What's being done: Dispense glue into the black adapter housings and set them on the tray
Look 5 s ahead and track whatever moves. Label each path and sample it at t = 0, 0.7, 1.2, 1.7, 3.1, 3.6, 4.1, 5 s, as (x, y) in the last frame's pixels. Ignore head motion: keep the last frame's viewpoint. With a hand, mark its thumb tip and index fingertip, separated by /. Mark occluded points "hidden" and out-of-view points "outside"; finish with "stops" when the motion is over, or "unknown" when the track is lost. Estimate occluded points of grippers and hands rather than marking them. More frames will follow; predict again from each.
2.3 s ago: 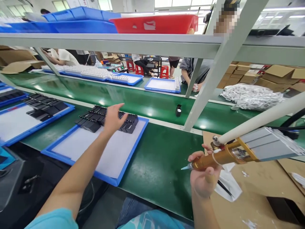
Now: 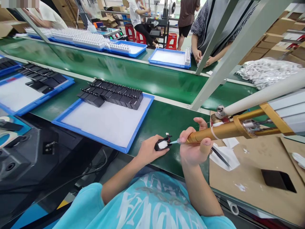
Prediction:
gold glue dispenser: (225, 130) (225, 132) (222, 131) (222, 130) (228, 133) (228, 133) (226, 133) (246, 121)
black adapter housing: (163, 144) (162, 144) (166, 145) (160, 141) (162, 140) (162, 142) (144, 141) (152, 140)
left hand: (168, 150)/(164, 142) (168, 149)/(164, 141) (173, 150)/(170, 139) (165, 146)/(165, 137) (166, 140)/(168, 137) (162, 137)/(163, 133) (144, 130)/(153, 127) (150, 136)/(156, 125)
right hand: (207, 137)/(207, 121) (207, 140)/(204, 121) (202, 141)/(194, 128) (212, 143)/(204, 123) (221, 143)/(213, 126) (221, 144)/(214, 128) (218, 143)/(213, 129) (215, 126)/(230, 120)

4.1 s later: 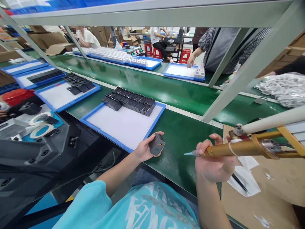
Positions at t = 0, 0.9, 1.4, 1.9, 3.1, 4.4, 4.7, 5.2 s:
gold glue dispenser: (241, 148) (265, 139) (280, 116) stops
black tweezers: (239, 183) (239, 183) (229, 168) (237, 173) (217, 176) (222, 179) (217, 179) (216, 178)
black adapter housing: (157, 145) (164, 146) (174, 145) (181, 149) (182, 154) stops
white tissue: (244, 182) (244, 182) (244, 182) (234, 172) stops
left hand: (156, 135)/(163, 134) (161, 142)/(167, 132) (174, 141)/(173, 134) (180, 142)/(182, 138) (180, 147)/(183, 141) (179, 150)/(178, 139) stops
right hand: (231, 157)/(225, 142) (228, 140)/(246, 136) (235, 161)/(238, 156) (239, 177)/(239, 165) (212, 178)/(212, 170) (215, 178)/(217, 172) (212, 177)/(213, 172) (210, 177)/(211, 170)

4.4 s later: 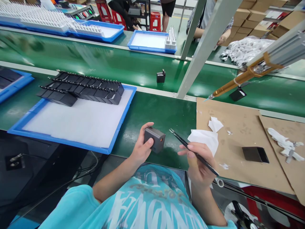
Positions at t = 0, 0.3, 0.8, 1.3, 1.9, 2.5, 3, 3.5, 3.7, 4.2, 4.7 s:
black tweezers: (194, 152) (190, 154) (189, 153) (182, 155) (180, 152) (183, 131) (152, 133) (175, 123) stops
black adapter housing: (154, 140) (153, 139) (154, 139) (154, 141) (151, 137) (146, 133) (115, 127) (71, 98) (67, 94) (66, 98) (67, 97)
black adapter housing: (161, 77) (161, 77) (161, 77) (161, 77) (161, 77) (161, 77) (161, 77) (161, 77) (161, 77) (79, 57) (155, 81)
black adapter housing: (237, 95) (237, 95) (237, 95) (237, 95) (237, 95) (237, 95) (237, 95) (237, 95) (237, 95) (237, 95) (192, 99)
left hand: (151, 137)/(151, 124) (150, 135)/(151, 123) (150, 136)/(152, 124) (150, 133)/(158, 128) (147, 131)/(152, 124) (148, 139)/(143, 123) (114, 125)/(116, 116) (80, 102)/(77, 94) (77, 100)/(70, 88) (75, 99)/(67, 90) (74, 97)/(64, 88)
right hand: (188, 154)/(188, 149) (185, 154)/(184, 150) (184, 154)/(182, 150) (180, 157)/(178, 154) (180, 156)/(177, 152) (175, 139)/(168, 128) (158, 130)/(147, 120) (161, 111)/(161, 105) (131, 83)/(131, 74) (100, 70)/(101, 65) (157, 82)/(160, 78)

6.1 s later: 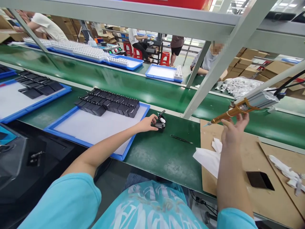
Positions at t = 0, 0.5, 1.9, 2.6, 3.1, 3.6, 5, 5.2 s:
gold glue dispenser: (234, 112) (225, 121) (201, 125) (196, 126) (198, 124) (207, 128) (211, 132) (212, 131)
black adapter housing: (158, 125) (152, 137) (152, 145) (157, 143) (155, 142) (152, 134) (155, 136) (153, 140)
left hand: (158, 129)/(158, 121) (153, 141)/(150, 134) (156, 150)/(155, 141) (161, 148)/(159, 138) (159, 146)/(156, 137) (157, 136)/(156, 129) (157, 138)/(157, 133) (149, 133)/(155, 130)
right hand: (222, 119)/(241, 111) (211, 124)/(216, 117) (186, 132)/(184, 125) (182, 134)/(180, 124) (190, 134)/(186, 119) (201, 137)/(196, 126) (205, 139)/(202, 128) (205, 139)/(202, 127)

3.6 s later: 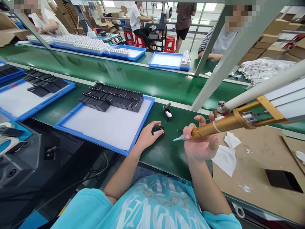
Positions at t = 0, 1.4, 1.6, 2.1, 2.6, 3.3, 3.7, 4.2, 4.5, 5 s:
gold glue dispenser: (225, 124) (229, 128) (230, 127) (227, 128) stops
black adapter housing: (157, 130) (160, 131) (158, 136) (140, 129) (109, 104) (109, 108) stops
black adapter housing: (167, 114) (167, 114) (167, 114) (167, 114) (167, 114) (165, 115) (157, 120) (157, 121) stops
left hand: (162, 131)/(161, 124) (162, 133)/(163, 128) (154, 128)/(160, 125) (138, 126)/(139, 116) (111, 107)/(107, 97) (167, 121)/(166, 103) (159, 119)/(163, 112) (161, 115)/(163, 107) (161, 116)/(163, 110) (164, 128)/(160, 114)
right hand: (216, 135)/(209, 122) (220, 138)/(216, 123) (220, 137)/(217, 122) (220, 137)/(217, 122) (219, 137)/(217, 119) (219, 137)/(217, 122) stops

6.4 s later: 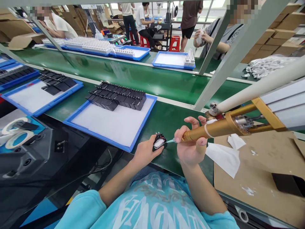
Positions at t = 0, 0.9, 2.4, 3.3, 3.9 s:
gold glue dispenser: (218, 128) (219, 128) (228, 126) (230, 130) (230, 131)
black adapter housing: (159, 142) (158, 142) (159, 128) (169, 125) (165, 124)
left hand: (162, 147)/(159, 138) (160, 148)/(160, 139) (163, 131)/(160, 124) (162, 126)/(167, 116) (165, 124)/(166, 124)
right hand: (202, 137)/(199, 119) (202, 138)/(199, 121) (219, 138)/(213, 123) (222, 142)/(218, 128) (221, 141)/(216, 131)

